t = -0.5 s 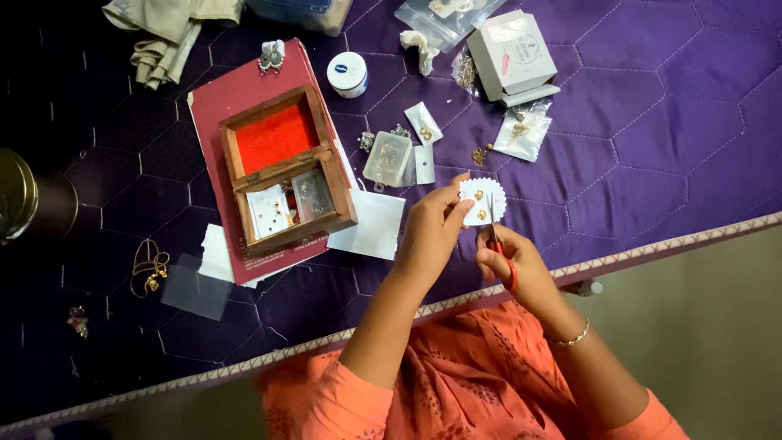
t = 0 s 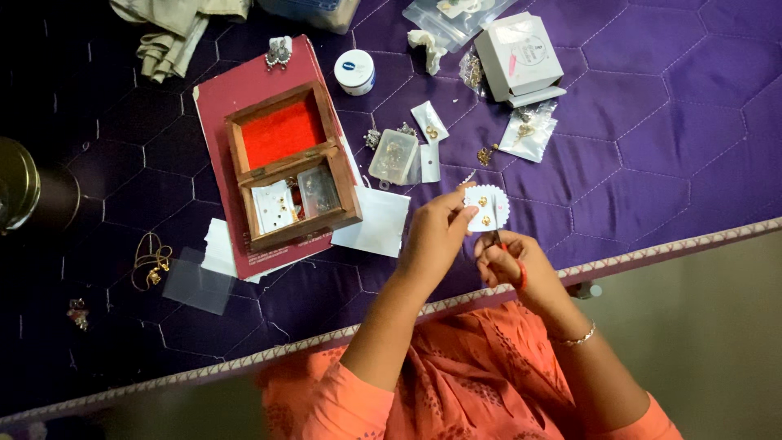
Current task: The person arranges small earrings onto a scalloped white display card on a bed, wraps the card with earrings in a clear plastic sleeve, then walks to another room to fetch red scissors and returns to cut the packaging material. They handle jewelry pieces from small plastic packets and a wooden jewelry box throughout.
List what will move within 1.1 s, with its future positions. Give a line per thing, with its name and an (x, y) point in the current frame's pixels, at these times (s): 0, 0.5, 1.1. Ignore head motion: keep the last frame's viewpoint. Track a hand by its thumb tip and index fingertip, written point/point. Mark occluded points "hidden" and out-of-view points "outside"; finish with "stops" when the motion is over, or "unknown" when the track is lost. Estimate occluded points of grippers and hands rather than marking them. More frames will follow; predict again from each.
red-handled scissors: (503, 249) (508, 238) (506, 226)
right hand: (485, 249)/(480, 255) (482, 248)/(488, 250) (484, 229)/(491, 241)

